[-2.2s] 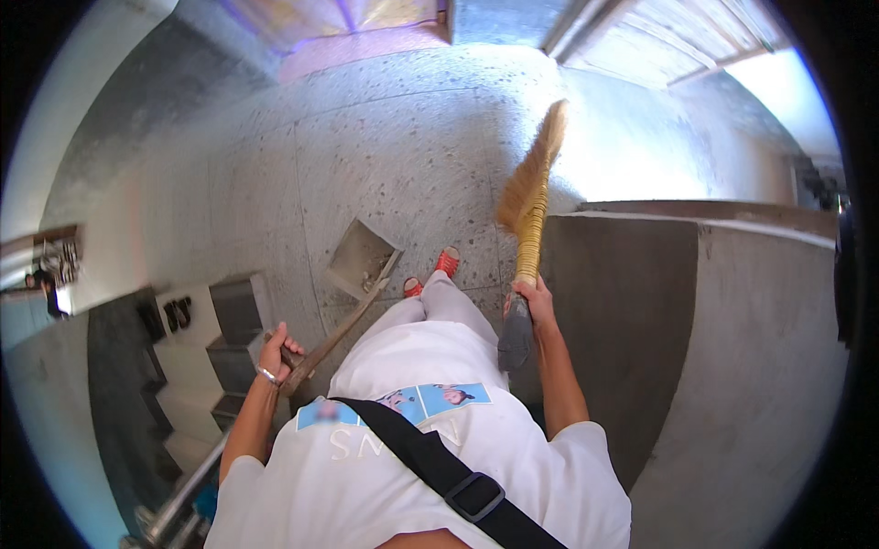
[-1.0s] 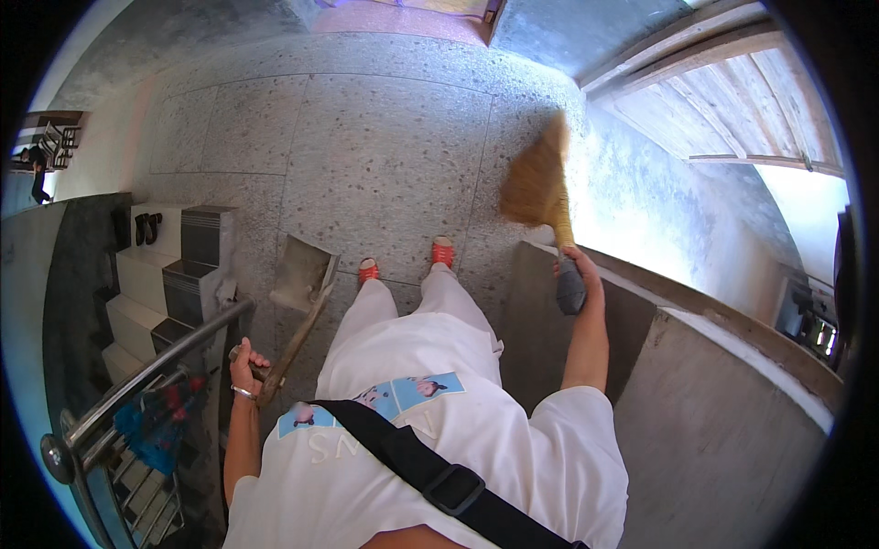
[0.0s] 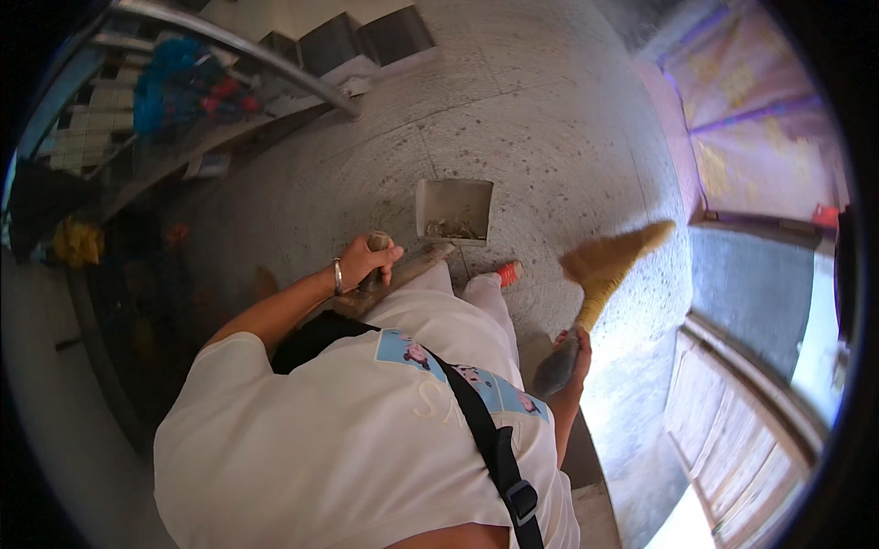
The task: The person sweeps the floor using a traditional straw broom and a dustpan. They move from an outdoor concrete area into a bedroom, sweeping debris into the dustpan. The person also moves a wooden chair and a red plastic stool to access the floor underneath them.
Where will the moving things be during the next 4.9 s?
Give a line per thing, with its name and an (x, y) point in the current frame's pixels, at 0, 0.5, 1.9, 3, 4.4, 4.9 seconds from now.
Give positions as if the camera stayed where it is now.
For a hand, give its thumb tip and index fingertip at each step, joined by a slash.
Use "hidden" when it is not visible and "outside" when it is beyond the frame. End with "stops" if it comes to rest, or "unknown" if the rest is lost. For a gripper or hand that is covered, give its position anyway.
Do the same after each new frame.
straw broom: (599, 288) (413, 154) (622, 302) (694, 337) (681, 393) (680, 400)
long-handled metal dustpan: (453, 214) (341, 194) (467, 230) (668, 205) (713, 293) (723, 332)
left hand: (397, 252)/(385, 261) (340, 255)/(332, 260) (361, 219)/(348, 232) (645, 152)/(637, 151) (725, 245)/(722, 239) (742, 297)/(743, 290)
right hand: (580, 329)/(565, 331) (434, 199)/(435, 201) (602, 339)/(588, 335) (674, 353)/(667, 343) (669, 392)/(663, 385) (665, 398)/(662, 394)

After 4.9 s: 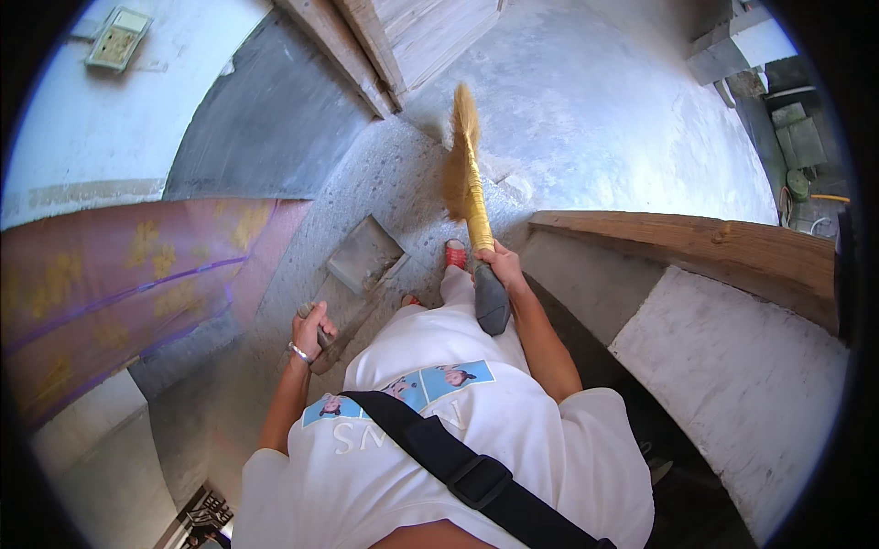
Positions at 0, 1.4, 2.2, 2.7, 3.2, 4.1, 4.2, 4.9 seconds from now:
straw broom: (471, 195) (601, 159) (596, 150) (564, 136) (572, 151) (589, 156) (591, 158) (580, 164)
long-handled metal dustpan: (365, 258) (563, 91) (603, 102) (596, 93) (585, 78) (557, 64) (550, 61) (535, 58)
left hand: (323, 303)/(320, 316) (546, 102)/(542, 97) (558, 93)/(559, 87) (554, 88)/(552, 81) (553, 73)/(550, 66) (524, 52)/(517, 47) (520, 51)/(513, 46) (504, 50)/(496, 46)
right hand: (479, 250)/(477, 243) (563, 192)/(575, 201) (580, 178)/(567, 174) (569, 206)/(550, 202) (535, 220)/(549, 224) (569, 242)/(591, 216) (571, 249)/(593, 221) (576, 262)/(594, 228)

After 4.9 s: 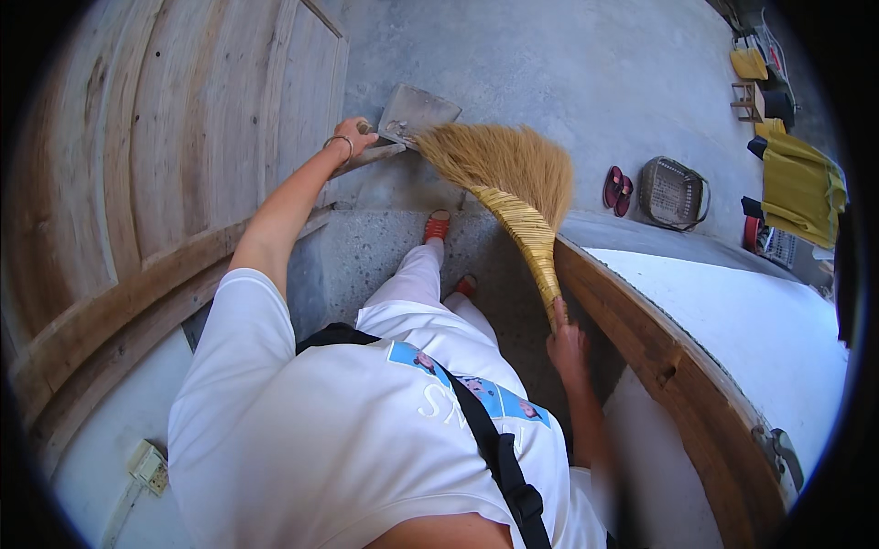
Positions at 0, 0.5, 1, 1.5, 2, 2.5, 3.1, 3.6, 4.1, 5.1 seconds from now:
straw broom: (525, 224) (528, 196) (504, 181) (513, 223) (503, 235) (496, 258) (470, 313) (434, 305) (434, 242) (436, 225)
long-handled metal dustpan: (413, 117) (404, 124) (408, 125) (408, 129) (396, 136) (371, 222) (347, 313) (340, 338) (345, 340) (338, 326)
left hand: (377, 138)/(367, 134) (372, 140)/(362, 135) (387, 148)/(378, 140) (387, 150)/(377, 143) (370, 166)/(363, 156) (339, 246)/(329, 232) (331, 329)/(322, 318) (324, 358)/(317, 347) (322, 358)/(315, 345) (323, 350)/(316, 341)
right hand: (557, 338)/(563, 297) (554, 321)/(566, 280) (533, 280)/(533, 251) (538, 345)/(545, 309) (547, 351)/(554, 313) (558, 378)/(566, 340) (561, 389)/(552, 354) (553, 325)/(519, 293) (548, 226)/(508, 194) (560, 205)/(520, 174)

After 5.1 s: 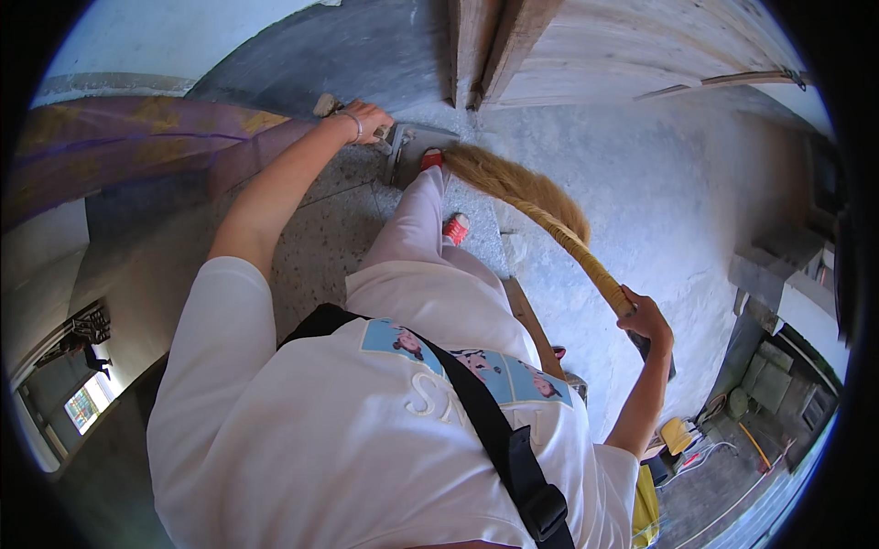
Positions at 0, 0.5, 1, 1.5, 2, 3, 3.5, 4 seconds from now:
straw broom: (556, 228) (585, 239) (556, 253) (546, 247) (547, 245) (585, 255) (613, 239) (577, 242)
long-handled metal dustpan: (415, 151) (418, 149) (424, 154) (422, 156) (424, 159) (426, 155) (429, 160) (429, 163)
right hand: (625, 325)/(627, 286) (655, 360)/(661, 316) (635, 357)/(635, 315) (629, 351)/(628, 311) (625, 347)/(624, 306) (647, 359)/(650, 318) (657, 355)/(667, 316) (636, 352)/(640, 313)

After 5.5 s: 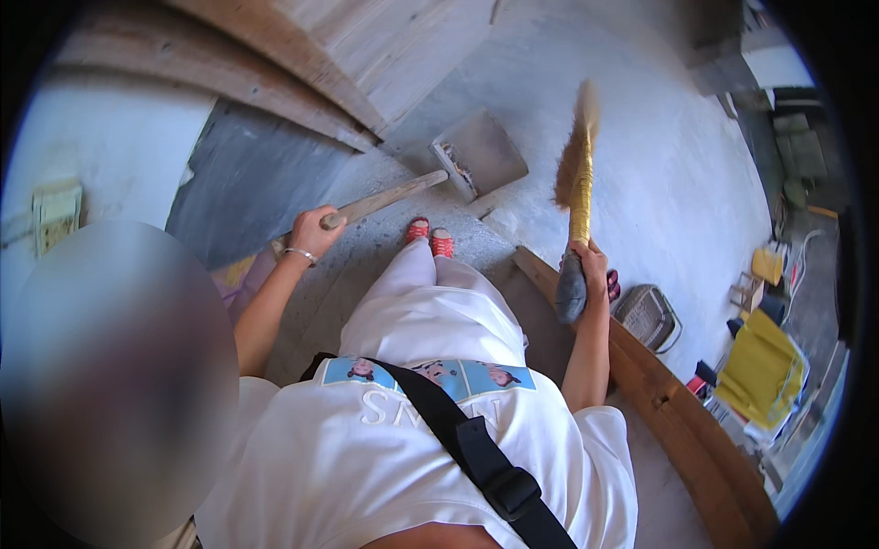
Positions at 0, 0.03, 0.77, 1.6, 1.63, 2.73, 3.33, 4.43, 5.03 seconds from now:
straw broom: (580, 192) (584, 193) (625, 211) (668, 250) (671, 245) (662, 177) (600, 129) (642, 101) (602, 64)
long-handled metal dustpan: (477, 156) (484, 153) (551, 148) (578, 208) (579, 207) (570, 188) stops
left hand: (349, 218)/(339, 217) (357, 209)/(348, 208) (542, 134)/(544, 132) (604, 177)/(601, 174) (604, 177)/(601, 173) (595, 172)/(592, 177) (597, 162)/(604, 168) (562, 49)/(565, 70) (573, 55)/(594, 86)
right hand: (573, 241)/(573, 237) (574, 241)/(574, 238) (557, 273)/(581, 273) (553, 303)/(579, 311) (552, 301)/(579, 309) (535, 297)/(576, 299) (513, 296)/(559, 301) (570, 212)/(600, 196) (547, 214)/(578, 196)

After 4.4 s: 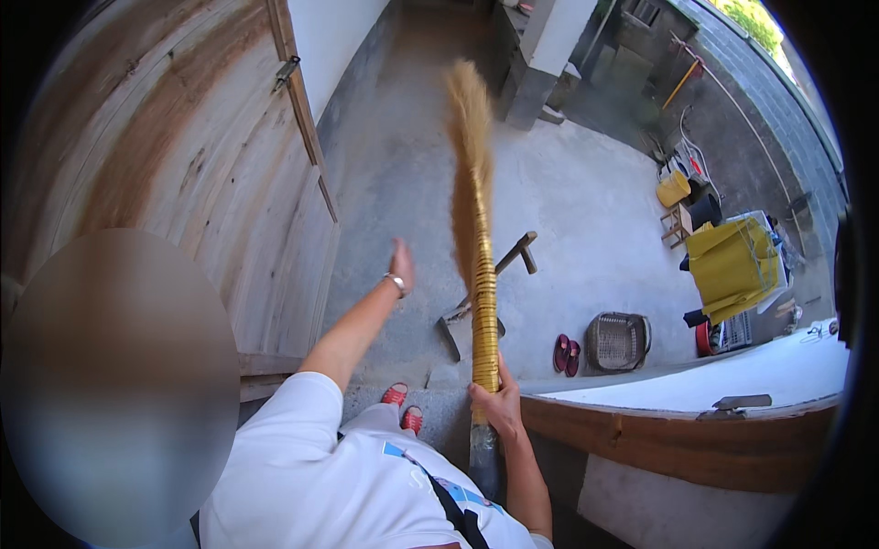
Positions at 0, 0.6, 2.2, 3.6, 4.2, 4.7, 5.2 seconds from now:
straw broom: (479, 254) (433, 245) (468, 256) (475, 288) (479, 312) (472, 346) (471, 345)
left hand: (400, 237)/(413, 244) (411, 235)/(442, 246) (425, 287)/(434, 270) (455, 287)/(463, 294) (381, 251)/(391, 257) (332, 227)/(333, 231) (341, 244)/(322, 233)
right hand: (474, 390)/(491, 356) (460, 402)/(476, 367) (468, 398)/(493, 358) (478, 404)/(507, 382) (480, 440)/(488, 428) (479, 458)/(492, 448) (481, 468)/(496, 457)

